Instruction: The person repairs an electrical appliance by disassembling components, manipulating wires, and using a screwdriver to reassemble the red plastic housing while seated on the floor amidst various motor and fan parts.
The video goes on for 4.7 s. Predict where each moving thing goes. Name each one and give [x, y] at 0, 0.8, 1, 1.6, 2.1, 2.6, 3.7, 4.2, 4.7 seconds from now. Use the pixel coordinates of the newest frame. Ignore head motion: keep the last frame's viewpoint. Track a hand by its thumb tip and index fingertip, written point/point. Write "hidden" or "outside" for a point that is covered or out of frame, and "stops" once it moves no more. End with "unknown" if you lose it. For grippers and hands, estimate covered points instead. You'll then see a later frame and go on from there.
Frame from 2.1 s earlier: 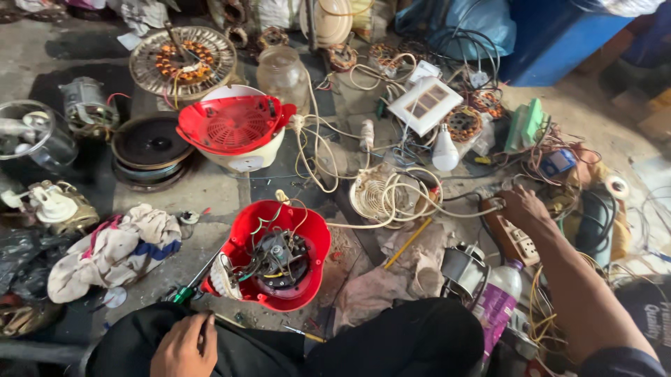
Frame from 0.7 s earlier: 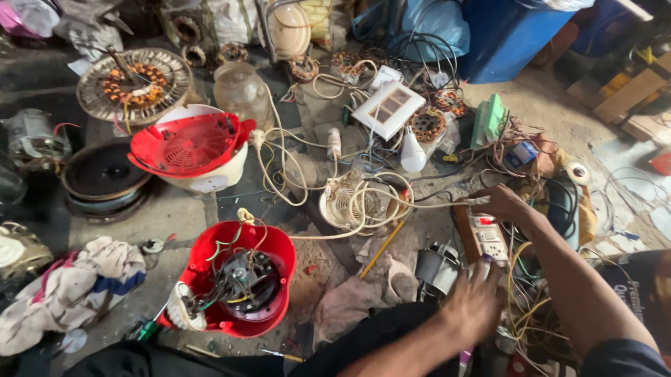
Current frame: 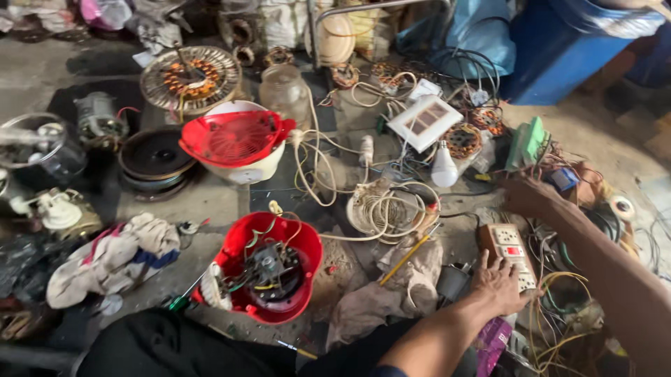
thin green wire: [258, 235] [258, 235] [258, 235] [258, 235] [262, 227] [215, 226] [201, 217] stops
left hand: [544, 292]/[519, 257] outside outside/[157, 374] [169, 307]/[160, 270] [225, 256]/[228, 226] [194, 218]/[198, 220] [144, 287]/[146, 278] [152, 289]/[150, 287] [158, 294]/[151, 301]
right hand: [498, 208]/[487, 181] [388, 291]/[391, 276] [390, 293]/[392, 276] [330, 267]/[329, 249] [289, 242]/[274, 220] [316, 240]/[312, 229] [344, 241]/[345, 235] [344, 261]/[348, 257] [352, 317]/[349, 281]

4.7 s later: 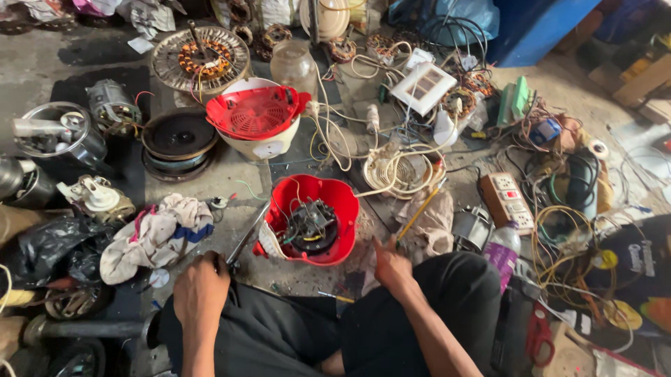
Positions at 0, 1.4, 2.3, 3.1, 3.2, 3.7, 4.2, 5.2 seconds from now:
left hand: [221, 255]/[214, 263] [339, 316]/[330, 314] [336, 307]/[330, 311] [331, 326]/[325, 316] [330, 321]/[325, 315] [284, 288]/[276, 286] [273, 237]/[261, 226] [272, 240]/[262, 232]
right hand: [382, 268]/[376, 238] [348, 300]/[344, 289] [334, 304]/[330, 297] [346, 346]/[346, 325] [344, 350]/[347, 326] [343, 345]/[343, 331] [373, 206]/[370, 190] [364, 201]/[348, 200]

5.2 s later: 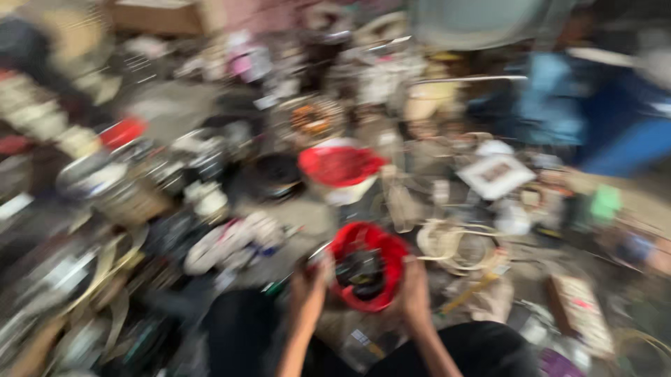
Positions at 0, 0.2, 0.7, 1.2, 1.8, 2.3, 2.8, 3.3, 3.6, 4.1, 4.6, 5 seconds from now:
red plastic housing with motor: [365, 267] [367, 268] [368, 264] [363, 266] [366, 260] [367, 256] [371, 248] [365, 257] [365, 251] stops
dirty beige rag: [477, 302] [477, 302] [477, 302] [477, 302] [477, 302] [477, 302] [477, 302] [477, 302] [477, 291] [464, 239] [537, 245] [508, 262]
left hand: [322, 262]/[316, 255] [321, 268]/[315, 263] [333, 273]/[330, 264] [330, 274]/[328, 262] [334, 281]/[324, 263] [335, 282]/[330, 266] [323, 272]/[334, 268] [316, 259]/[317, 257] [324, 294]/[322, 296] [351, 331]/[340, 325] [349, 328]/[341, 323] [349, 327]/[341, 313]
right hand: [413, 255]/[399, 251] [409, 259]/[405, 250] [414, 257]/[408, 251] [410, 258]/[406, 248] [410, 256]/[408, 247] [413, 255]/[410, 248] [424, 261]/[411, 252] [411, 282]/[392, 275] [408, 324]/[413, 313] [498, 243]/[496, 231] [550, 239]/[578, 236] [482, 309]/[482, 283]

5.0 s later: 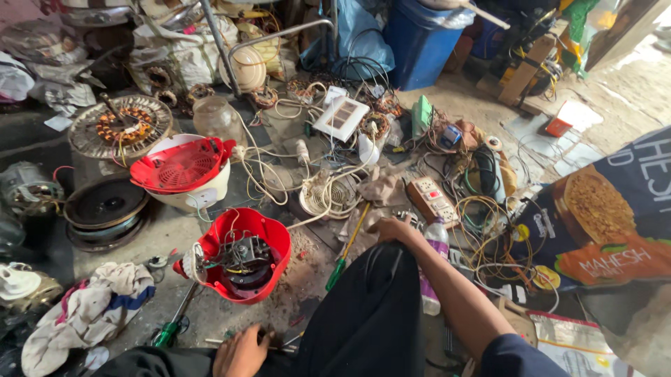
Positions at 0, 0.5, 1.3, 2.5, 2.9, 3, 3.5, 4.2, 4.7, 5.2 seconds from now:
red plastic housing with motor: [241, 256] [241, 256] [241, 256] [218, 261] [224, 260] [223, 259] [227, 266] [226, 261] [225, 264] [237, 260]
dirty beige rag: [377, 199] [428, 166] [371, 227] [377, 211] stops
left hand: [271, 333]/[258, 324] [303, 325]/[305, 323] [358, 275]/[363, 266] [160, 274]/[164, 262] [162, 272]/[166, 261] [163, 272]/[165, 263] [165, 269]/[168, 265] [164, 309]/[168, 301] [218, 277]/[206, 271] [235, 259]/[229, 249]
right hand: [374, 249]/[366, 227] [455, 158]/[455, 154] [364, 206]/[355, 226] [237, 224]/[228, 220] [249, 220]/[244, 215] [249, 220]/[245, 215] [255, 225]/[252, 222] [262, 227]/[260, 221] [282, 237]/[281, 236] [317, 278]/[315, 270]

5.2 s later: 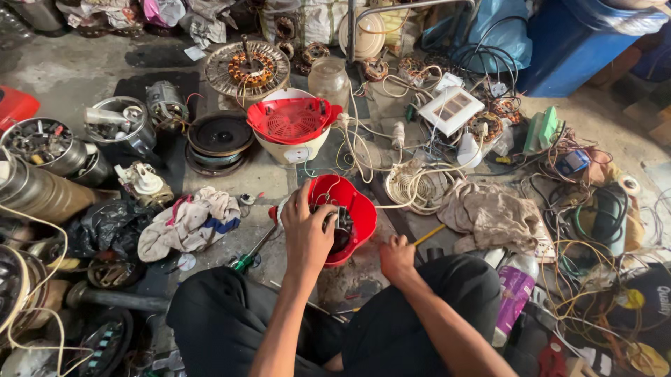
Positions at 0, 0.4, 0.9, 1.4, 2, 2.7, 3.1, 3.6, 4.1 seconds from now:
long yellow-shaft screwdriver with green handle: [421, 240] [449, 197] [368, 160] [366, 171] [356, 284] [392, 242] stops
short yellow-shaft screwdriver with green handle: [355, 310] [355, 310] hidden hidden hidden hidden [377, 287] [392, 227] [397, 232]
left hand: [335, 218]/[332, 208] [273, 255]/[268, 247] [333, 238]/[327, 209] [351, 222]/[342, 202] [298, 307]/[299, 293] [286, 253]/[292, 255] [288, 246]/[301, 254] [293, 238]/[312, 246] [302, 228]/[315, 228]
right hand: [386, 259]/[385, 251] [452, 192]/[458, 183] [404, 132]/[419, 83] [391, 136]/[403, 90] [399, 266]/[397, 244] [359, 314]/[356, 312] [368, 307]/[357, 296] [372, 209]/[377, 209] [376, 205]/[374, 206]

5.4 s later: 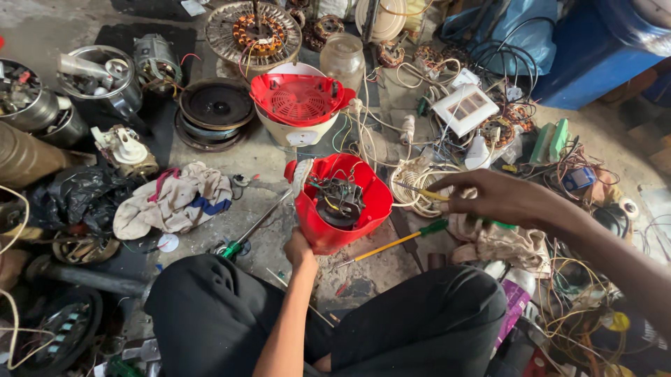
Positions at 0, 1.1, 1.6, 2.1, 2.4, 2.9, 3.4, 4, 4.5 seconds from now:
short yellow-shaft screwdriver with green handle: [451, 202] [384, 142] [384, 147] [382, 143] [381, 143] [377, 138] stops
right hand: [446, 206]/[438, 188] [395, 129]/[397, 114] [395, 135]/[394, 115] [393, 134]/[394, 113] [393, 135]/[393, 114] [377, 123]/[391, 105] [384, 129]/[393, 111] [384, 124]/[393, 108] [381, 122]/[396, 108]

